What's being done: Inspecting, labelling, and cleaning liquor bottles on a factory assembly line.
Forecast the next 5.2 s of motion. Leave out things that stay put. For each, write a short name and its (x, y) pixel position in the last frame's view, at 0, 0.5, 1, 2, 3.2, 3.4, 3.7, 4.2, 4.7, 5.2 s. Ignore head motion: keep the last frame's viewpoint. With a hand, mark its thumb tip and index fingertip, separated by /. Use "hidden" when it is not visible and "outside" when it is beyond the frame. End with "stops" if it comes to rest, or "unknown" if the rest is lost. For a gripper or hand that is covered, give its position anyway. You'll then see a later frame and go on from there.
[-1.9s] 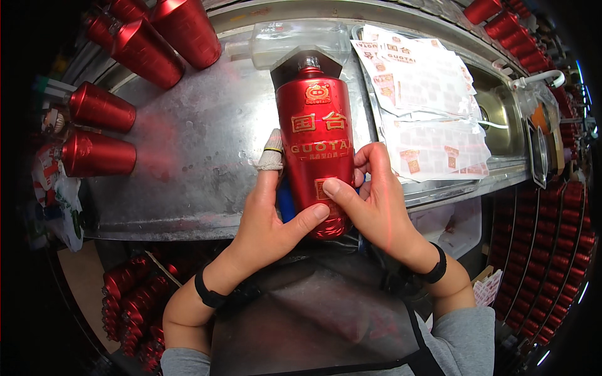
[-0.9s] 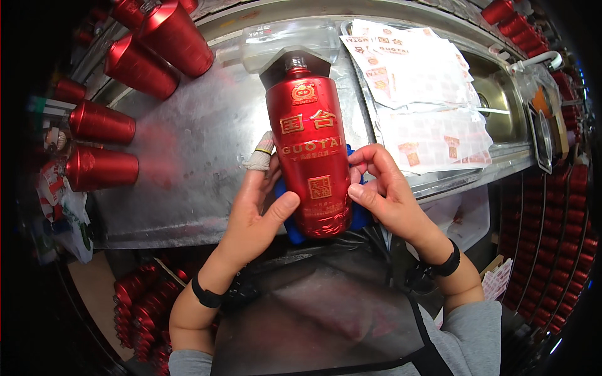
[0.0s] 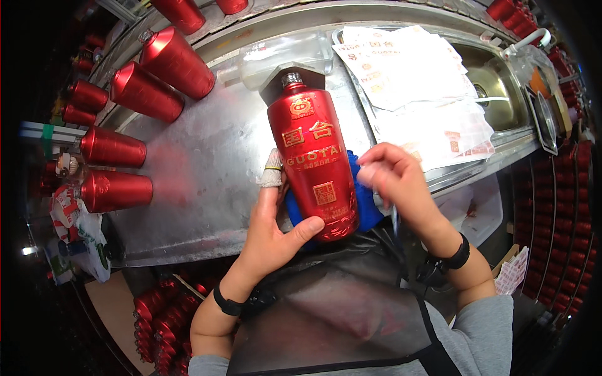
red liquor bottle with gold lettering and square seal: (314, 158) (315, 155) (315, 154) (320, 162) (320, 162) (320, 162) (326, 146) (327, 159) (314, 247) outside
dark blue squeegee card: (394, 215) (341, 194) (351, 201) (370, 211) (377, 207) (379, 206) (387, 177) hidden hidden hidden
left hand: (325, 219)/(280, 149) (331, 220)/(281, 149) (331, 220)/(281, 148) (318, 239)/(304, 205) (326, 220)/(325, 187) (318, 209)/(311, 175) (283, 109)/(286, 112) (305, 68)/(320, 85) (196, 166)/(235, 146) outside
right hand: (359, 173)/(362, 164) (335, 196)/(334, 174) (349, 192)/(351, 176) (364, 203)/(375, 187) (375, 214)/(369, 215) (372, 199)/(371, 191) (382, 172)/(376, 160) (357, 220)/(355, 170) (377, 250)/(367, 233) (319, 272)/(257, 255)

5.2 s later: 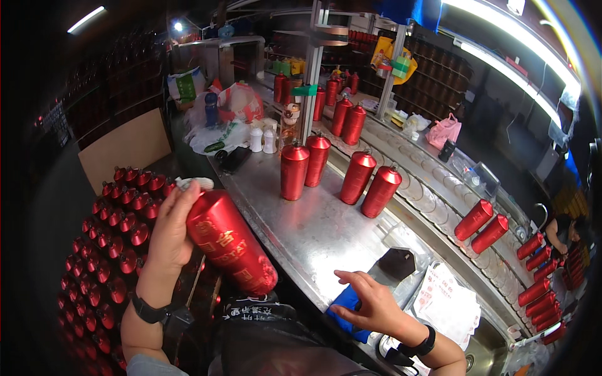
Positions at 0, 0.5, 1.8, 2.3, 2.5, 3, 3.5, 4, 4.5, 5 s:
red liquor bottle with gold lettering and square seal: (230, 242) (227, 232) (79, 350) hidden hidden hidden hidden hidden hidden hidden
dark blue squeegee card: hidden hidden (305, 249) (279, 247) (278, 248) (296, 243) (308, 245) (303, 258) hidden hidden
right hand: (336, 310)/(338, 273) (350, 288)/(352, 266) (276, 246)/(271, 235) (249, 248)/(244, 241) (249, 249)/(244, 242) (267, 243)/(265, 237) (279, 243)/(277, 238) (273, 257)/(268, 247) (314, 294)/(312, 276) (392, 310)/(395, 298)

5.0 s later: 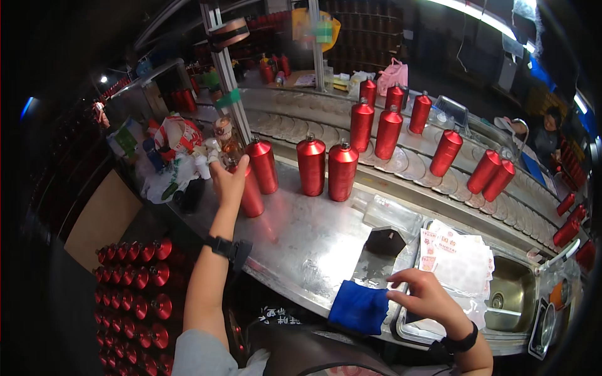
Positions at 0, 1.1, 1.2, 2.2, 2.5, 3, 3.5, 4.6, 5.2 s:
red metallic liquor bottle: (247, 189) (289, 224) (294, 228) (366, 244) (370, 274) (367, 296) (373, 289) (360, 288) (363, 291)
dark blue squeegee card: hidden hidden hidden hidden hidden hidden hidden (480, 294) (491, 265)
clear decal with gold Guotai lettering: hidden hidden hidden hidden hidden hidden hidden (478, 273) (486, 253)
left hand: (247, 158)/(223, 155) (262, 176)/(260, 179) (262, 173)/(264, 177) (333, 201)/(337, 200) (363, 232)/(370, 236) (380, 275)/(370, 259) (396, 275)/(381, 249) (379, 275)/(373, 257) (383, 276)/(378, 261)
right hand: (389, 296)/(390, 281) (352, 248)/(344, 231) (355, 249)/(348, 232) (354, 296)/(360, 244) (366, 322)/(393, 257) (353, 341)/(391, 296) (362, 336)/(397, 293) (483, 275)/(487, 273) (496, 247)/(498, 246)

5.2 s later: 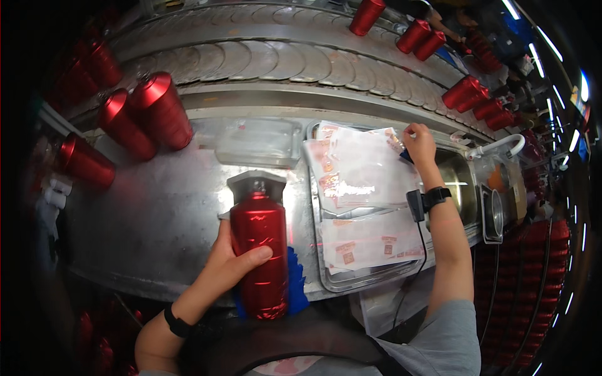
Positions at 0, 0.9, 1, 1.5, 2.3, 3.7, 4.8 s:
red metallic liquor bottle: (261, 254) (257, 250) (255, 246) stops
dark blue squeegee card: (406, 156) (291, 259) (287, 256) (283, 252) hidden hidden hidden
clear decal with gold Guotai lettering: (396, 143) (250, 244) (254, 237) stops
left hand: (270, 248)/(256, 215) (241, 246)/(230, 202) (249, 250)/(231, 199) (244, 245)/(228, 197) (245, 244)/(231, 199) (244, 212)/(239, 186) (243, 250)/(235, 207)
right hand: (407, 134)/(409, 133) (256, 226)/(263, 221) (256, 219)/(262, 214) (255, 213)/(262, 209) (261, 205)/(266, 195) (255, 216)/(271, 194) (269, 233)/(281, 194)

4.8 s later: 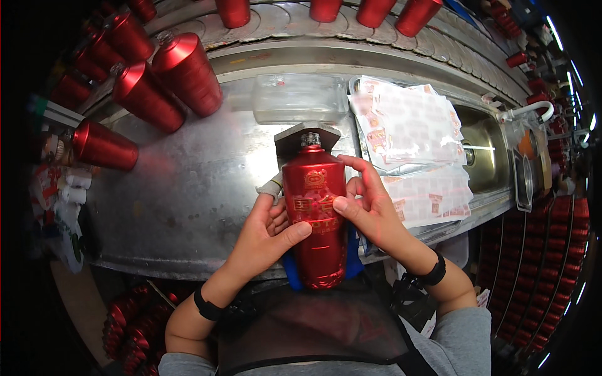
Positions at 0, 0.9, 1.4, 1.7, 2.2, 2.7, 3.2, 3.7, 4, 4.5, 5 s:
dark blue squeegee card: hidden hidden hidden hidden (347, 222) (352, 161) (330, 184) (317, 210) (336, 221) (369, 207) (379, 207)
left hand: (307, 224)/(287, 176) (309, 232)/(288, 178) (302, 219)/(290, 179) (305, 223)/(291, 180) (311, 233)/(290, 181) (313, 205)/(284, 157) (292, 184)/(284, 156) (292, 203)/(284, 166) (297, 210)/(282, 168) (300, 213)/(279, 166) (336, 232)/(331, 197)
right hand: (334, 202)/(340, 157) (336, 222)/(343, 166) (330, 223)/(342, 168) (330, 225)/(342, 170) (340, 228)/(343, 204) (344, 158)/(356, 141) (325, 183)/(327, 166) (333, 227)/(326, 219) (329, 221)/(340, 202) (362, 188)/(374, 185) (378, 193)/(388, 186)

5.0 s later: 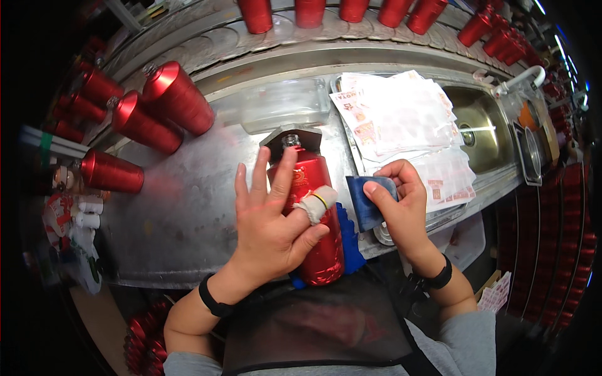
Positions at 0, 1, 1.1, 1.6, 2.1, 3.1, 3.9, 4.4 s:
dark blue squeegee card: (371, 198) (351, 203) (350, 204) (350, 206) (368, 194) (304, 232) (365, 203) (363, 209)
left hand: (327, 227)/(320, 193) (314, 235)/(313, 206) (308, 239)/(306, 211) (303, 197)/(301, 166) (319, 246)/(319, 221) (269, 222)/(266, 193) (292, 249)/(290, 216) (318, 253)/(319, 224)
right hand: (368, 185)/(377, 176) (345, 190)/(354, 180) (345, 191)/(354, 181) (346, 193)/(354, 182) (361, 194)/(375, 171) (317, 256)/(298, 250) (365, 194)/(374, 184) (365, 200)/(364, 187)

